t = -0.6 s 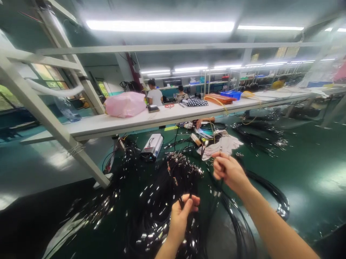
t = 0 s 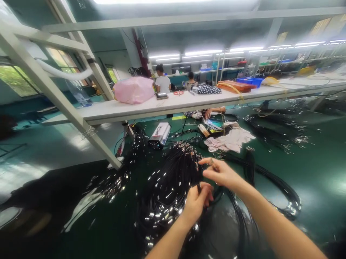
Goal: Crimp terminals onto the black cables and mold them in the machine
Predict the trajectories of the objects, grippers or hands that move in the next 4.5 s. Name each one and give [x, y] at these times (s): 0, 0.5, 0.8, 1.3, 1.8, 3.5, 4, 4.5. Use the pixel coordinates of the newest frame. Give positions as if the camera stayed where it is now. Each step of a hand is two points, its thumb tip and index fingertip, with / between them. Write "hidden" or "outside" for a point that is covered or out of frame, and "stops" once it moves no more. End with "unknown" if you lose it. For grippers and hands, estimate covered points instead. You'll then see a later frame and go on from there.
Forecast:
small bunch of black cables: [211, 194] [216, 192] [216, 194] [214, 201] [219, 207] [152, 250] [203, 258] [285, 188]
left hand: [207, 185]/[213, 190] [211, 189]/[218, 194] [209, 189]/[214, 187] [222, 194]/[226, 193] [222, 174]/[226, 184] unknown
right hand: [204, 169]/[201, 164] [213, 159]/[208, 166] [215, 161]/[210, 166] [205, 171]/[198, 175] [197, 166]/[191, 164] [239, 167]/[237, 169] [231, 179]/[227, 180] [258, 163]/[260, 164]

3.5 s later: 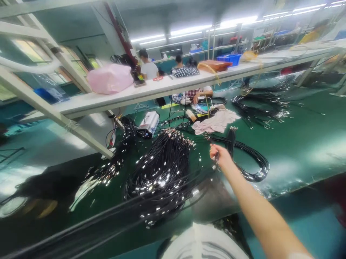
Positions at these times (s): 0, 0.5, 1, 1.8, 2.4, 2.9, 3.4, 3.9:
small bunch of black cables: [135, 210] [183, 214] [252, 155] [254, 155] [234, 145] hidden hidden hidden
right hand: [213, 143]/[211, 144] [211, 154]/[208, 156] [232, 138]/[233, 138] [235, 125]/[231, 128] [241, 137]/[239, 135] [242, 136]/[239, 133] [201, 144]/[198, 144] [138, 196]/[140, 176]

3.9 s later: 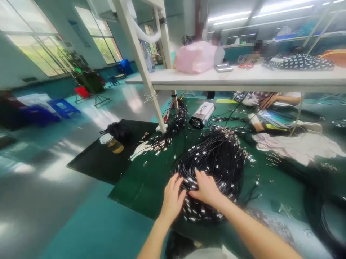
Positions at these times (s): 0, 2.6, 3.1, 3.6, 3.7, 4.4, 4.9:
small bunch of black cables: hidden hidden [220, 164] [248, 200] [250, 209] [253, 196] [250, 194]

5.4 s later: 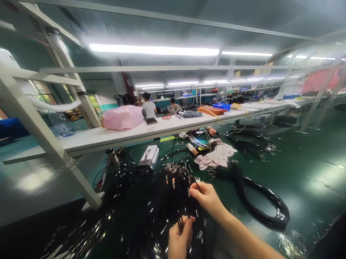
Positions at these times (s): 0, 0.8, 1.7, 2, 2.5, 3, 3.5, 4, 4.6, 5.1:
small bunch of black cables: [192, 219] [198, 217] [189, 209] [185, 213] [186, 210] [183, 210] [186, 214] [170, 236] [171, 255] outside
left hand: [190, 219]/[194, 220] [188, 217]/[190, 218] [187, 208]/[196, 232] [186, 193]/[191, 192] [186, 185]/[193, 192] [188, 183]/[190, 185] [181, 180]/[182, 187] [132, 170]/[134, 172] [111, 170]/[116, 175] [73, 189]/[69, 193]
right hand: [189, 191]/[190, 193] [203, 176]/[201, 182] [184, 186]/[177, 180] [179, 192]/[175, 191] [175, 168]/[170, 170] [179, 169]/[171, 164] [174, 168]/[165, 164] [202, 236]/[206, 238] [220, 227]/[224, 218] [220, 184]/[219, 180]

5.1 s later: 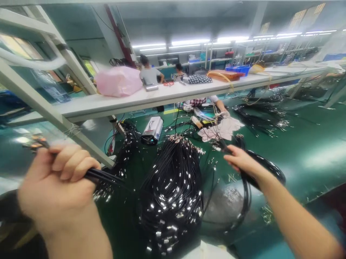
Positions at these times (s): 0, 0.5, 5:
small bunch of black cables: [173, 216] [188, 216] [252, 186]
left hand: [58, 149]/[54, 154] [113, 171]/[108, 174] unknown
right hand: [225, 155]/[224, 151] [234, 167]/[231, 165] [240, 163]/[241, 169]

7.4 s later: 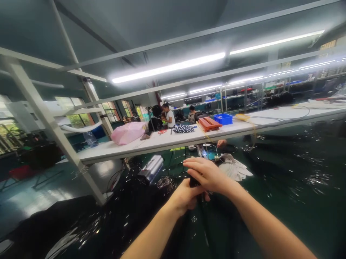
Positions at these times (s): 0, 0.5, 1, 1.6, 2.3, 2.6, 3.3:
small bunch of black cables: [200, 205] [201, 202] [197, 196] [201, 195] [213, 203] [218, 202] [206, 246]
left hand: [207, 184]/[205, 191] [199, 174]/[197, 181] [195, 170]/[192, 174] [192, 165]/[191, 170] [196, 171]/[197, 177] [193, 167]/[194, 171] [186, 192]/[187, 198]
right hand: [189, 168]/[181, 164] [206, 205]/[200, 199] [218, 194]/[214, 194] [221, 202]/[220, 202] [230, 206]/[227, 207] [232, 216]/[226, 217] [238, 216]/[239, 216]

